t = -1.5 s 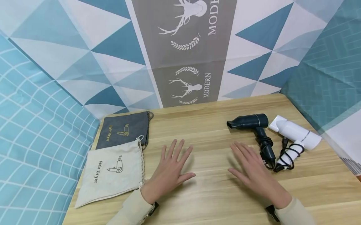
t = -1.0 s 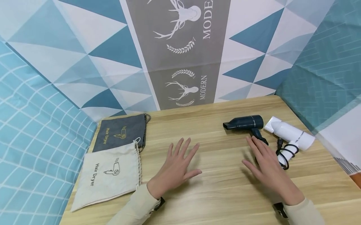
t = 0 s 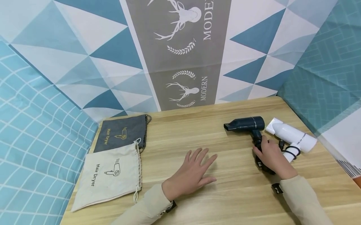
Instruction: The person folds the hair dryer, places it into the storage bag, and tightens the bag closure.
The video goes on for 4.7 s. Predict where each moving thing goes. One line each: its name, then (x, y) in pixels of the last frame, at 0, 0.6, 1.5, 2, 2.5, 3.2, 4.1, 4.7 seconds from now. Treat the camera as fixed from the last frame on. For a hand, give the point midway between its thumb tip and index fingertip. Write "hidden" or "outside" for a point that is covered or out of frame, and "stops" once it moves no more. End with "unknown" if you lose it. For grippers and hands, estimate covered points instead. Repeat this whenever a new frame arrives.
dark teal folding hair dryer: (254, 128) (254, 128) (254, 128) (254, 128) (254, 129) (247, 127) (231, 133) (216, 144)
left hand: (213, 168) (215, 151) (231, 132) (238, 124) (236, 124) (230, 121) (219, 126) (214, 135)
right hand: (257, 144) (257, 142) (256, 142) (256, 142) (256, 142) (250, 141) (239, 148) (229, 157)

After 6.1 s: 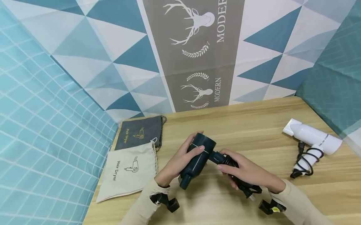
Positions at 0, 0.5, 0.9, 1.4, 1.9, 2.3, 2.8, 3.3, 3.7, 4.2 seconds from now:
dark teal folding hair dryer: (204, 155) (194, 157) (191, 160) (192, 161) (191, 162) (192, 162) (195, 163) (194, 164) (190, 167) (186, 173)
left hand: (200, 141) (195, 141) (191, 143) (189, 142) (188, 143) (187, 143) (186, 141) (189, 149) (187, 151) (182, 159)
right hand: (215, 166) (205, 167) (202, 169) (203, 167) (203, 167) (204, 166) (206, 162) (204, 167) (199, 167) (192, 172)

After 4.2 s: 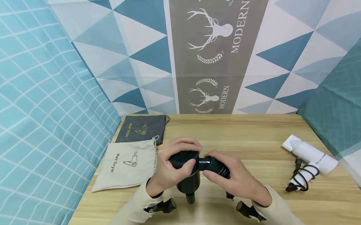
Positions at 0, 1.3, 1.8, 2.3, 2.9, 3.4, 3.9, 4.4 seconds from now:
dark teal folding hair dryer: (196, 171) (196, 169) (196, 168) (168, 145) (188, 146) (196, 155) (198, 157) (199, 161)
left hand: (195, 156) (191, 149) (189, 145) (148, 123) (168, 126) (165, 136) (142, 148) (147, 163)
right hand: (201, 170) (201, 161) (201, 155) (192, 155) (206, 152) (218, 158) (219, 161) (218, 163)

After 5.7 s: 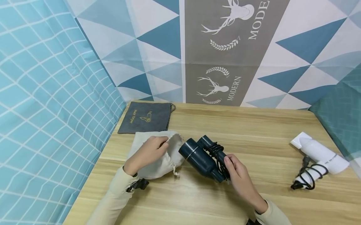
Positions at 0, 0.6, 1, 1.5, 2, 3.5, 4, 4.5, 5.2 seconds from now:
dark teal folding hair dryer: (204, 158) (206, 159) (213, 156) (215, 158) (216, 157) (216, 161) (218, 166) (218, 161) (215, 160)
cream drawstring storage bag: (153, 154) (167, 154) (178, 145) (195, 138) (197, 137) (203, 138) (205, 142) (206, 140) (213, 139)
left hand: (161, 146) (176, 143) (191, 136) (201, 133) (200, 138) (208, 148) (214, 151) (214, 147) (213, 146)
right hand: (222, 161) (222, 162) (229, 161) (228, 163) (232, 162) (230, 163) (224, 166) (229, 163) (220, 171)

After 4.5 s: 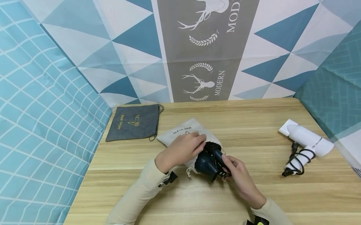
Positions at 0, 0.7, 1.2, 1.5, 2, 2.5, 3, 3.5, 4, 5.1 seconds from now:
dark teal folding hair dryer: (208, 159) (205, 158) (204, 155) (206, 153) (210, 155) (207, 147) (204, 145) (203, 147) (199, 150) (208, 159)
cream drawstring storage bag: (190, 141) (196, 139) (195, 136) (195, 136) (202, 138) (201, 133) (202, 135) (202, 134) (201, 136) (201, 140)
left hand: (202, 145) (201, 144) (200, 143) (203, 141) (209, 146) (203, 140) (201, 138) (200, 137) (194, 143) (204, 159)
right hand: (219, 160) (211, 168) (211, 170) (215, 167) (219, 166) (214, 154) (209, 147) (204, 149) (202, 149) (221, 156)

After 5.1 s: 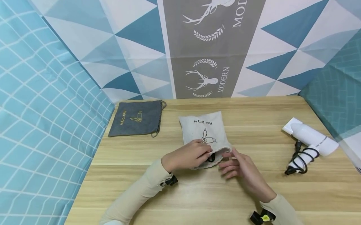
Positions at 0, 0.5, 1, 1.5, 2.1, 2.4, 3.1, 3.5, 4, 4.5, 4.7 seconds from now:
left hand: (207, 157) (195, 157) (185, 167) (182, 170) (174, 164) (171, 169) (161, 168) (154, 165) (147, 165) (159, 169) (162, 161)
right hand: (224, 154) (233, 157) (225, 168) (234, 167) (238, 162) (245, 161) (249, 157) (253, 155) (260, 156) (258, 146) (264, 144)

